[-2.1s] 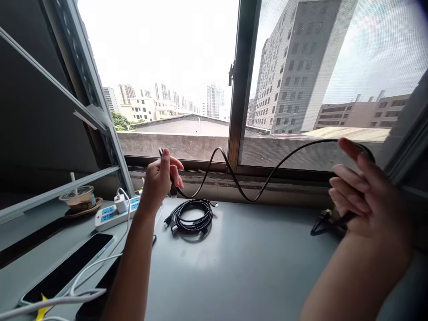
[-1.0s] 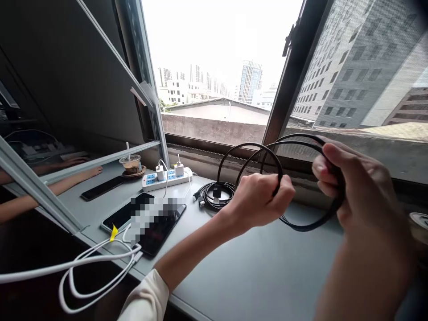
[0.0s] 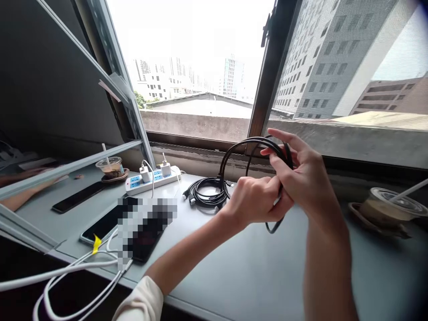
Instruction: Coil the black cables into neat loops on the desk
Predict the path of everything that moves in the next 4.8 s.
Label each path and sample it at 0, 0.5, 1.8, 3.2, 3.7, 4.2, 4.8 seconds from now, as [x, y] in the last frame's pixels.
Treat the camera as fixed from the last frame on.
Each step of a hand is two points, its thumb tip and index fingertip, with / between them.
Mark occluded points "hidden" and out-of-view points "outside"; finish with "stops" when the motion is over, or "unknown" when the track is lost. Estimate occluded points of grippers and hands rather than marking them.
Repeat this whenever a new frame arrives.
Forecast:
black HDMI cable: [257, 160] [259, 177] [255, 132] [263, 140] [243, 150] [244, 150] [257, 155]
left hand: [283, 192]/[275, 200] [252, 175]/[254, 127] [227, 140]/[212, 160] [227, 141]/[231, 148] [230, 140]/[208, 155] [216, 123]/[211, 152] [229, 128]/[220, 153]
right hand: [271, 159]/[269, 131] [273, 155]/[269, 129] [260, 149]/[264, 149] [264, 144]/[300, 104] [262, 142]/[273, 116] [283, 135]/[277, 117] [285, 133]/[283, 125]

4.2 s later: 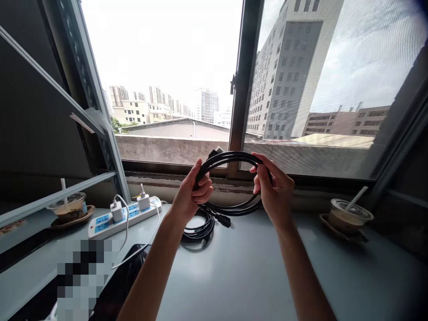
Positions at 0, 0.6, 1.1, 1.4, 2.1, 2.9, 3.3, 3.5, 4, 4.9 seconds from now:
black HDMI cable: [229, 183] [241, 187] [241, 198] [242, 205] [243, 210] [237, 219] [239, 218] [240, 200] [240, 193] [234, 205]
left hand: [202, 159]/[199, 186] [214, 163]/[208, 188] [222, 174]/[228, 186] [230, 182]/[239, 192] [229, 172]/[229, 205] [233, 178]/[229, 191] [235, 178]/[231, 196] [233, 175]/[225, 191] [216, 166]/[202, 196] [219, 174]/[216, 193]
right hand: [260, 168]/[253, 154] [261, 168]/[259, 161] [260, 168]/[251, 163] [254, 174]/[245, 167] [249, 179]/[240, 173] [236, 208]/[231, 178] [239, 191]/[235, 179] [258, 172]/[256, 163] [256, 171]/[259, 159] [249, 182]/[245, 170]

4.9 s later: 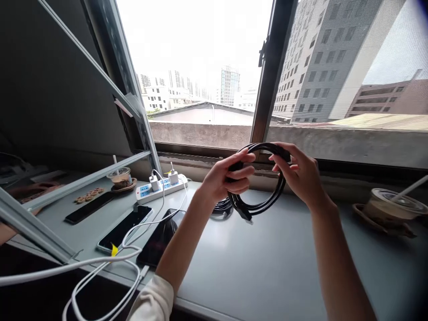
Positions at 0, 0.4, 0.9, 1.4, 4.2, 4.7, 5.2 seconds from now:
black HDMI cable: [257, 178] [253, 181] [269, 179] [265, 196] hidden [249, 188] [249, 188]
left hand: [244, 148]/[242, 164] [278, 166]/[248, 182] [269, 182]/[260, 182] [257, 192]/[252, 191] unknown
right hand: [274, 158]/[270, 147] [263, 162]/[263, 157] [278, 167]/[281, 174] [274, 197]/[274, 196] unknown

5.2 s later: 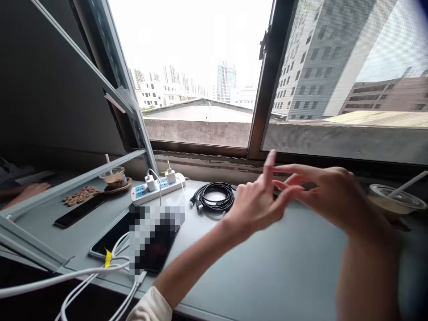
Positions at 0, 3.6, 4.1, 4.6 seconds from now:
black HDMI cable: [214, 196] [206, 193] [207, 192] [200, 155]
left hand: [298, 188]/[279, 160] [228, 190]/[222, 192] [224, 185]/[222, 191] [188, 134]/[194, 145]

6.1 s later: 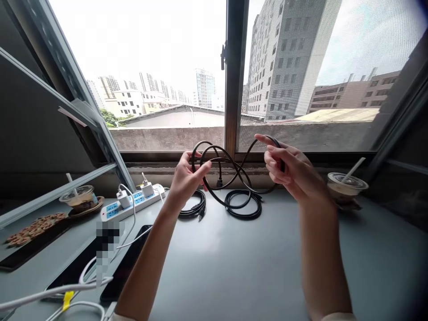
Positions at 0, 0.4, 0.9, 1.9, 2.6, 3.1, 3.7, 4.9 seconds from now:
black HDMI cable: [231, 168] [243, 179] [223, 194] [228, 184] [236, 214] [230, 210] [206, 185] [220, 181]
left hand: [212, 161]/[202, 157] [215, 169]/[206, 155] [213, 164]/[217, 150] [181, 146]/[184, 133] [228, 172]/[218, 153] [216, 176]/[212, 157] [209, 155]/[200, 148] [198, 166]/[177, 129]
right hand: [267, 149]/[256, 138] [266, 152]/[251, 141] [218, 208]/[212, 203] [258, 156]/[251, 157] [224, 170]/[223, 159] [225, 173]/[227, 166] [210, 193]/[218, 190] [279, 135]/[280, 136]

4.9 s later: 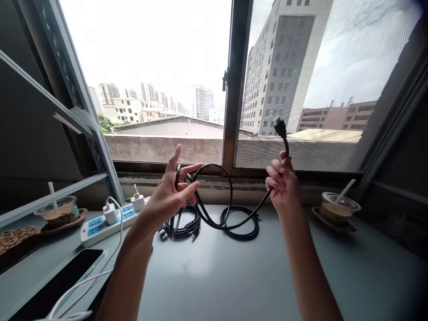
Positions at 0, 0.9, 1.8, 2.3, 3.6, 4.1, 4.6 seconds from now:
black HDMI cable: [221, 201] [211, 212] [218, 197] [222, 192] [235, 204] [225, 195] [207, 210]
left hand: [199, 184]/[179, 145] [206, 185]/[213, 183] [204, 176]/[198, 154] [193, 191]/[194, 146] [207, 184]/[202, 171] [193, 181]/[189, 167] [206, 192]/[202, 172]
right hand: [280, 157]/[281, 157] [240, 176]/[234, 180] [258, 167]/[250, 169] [268, 163]/[259, 159] [296, 183]/[304, 188] [274, 169]/[274, 167] [233, 199]/[232, 211]

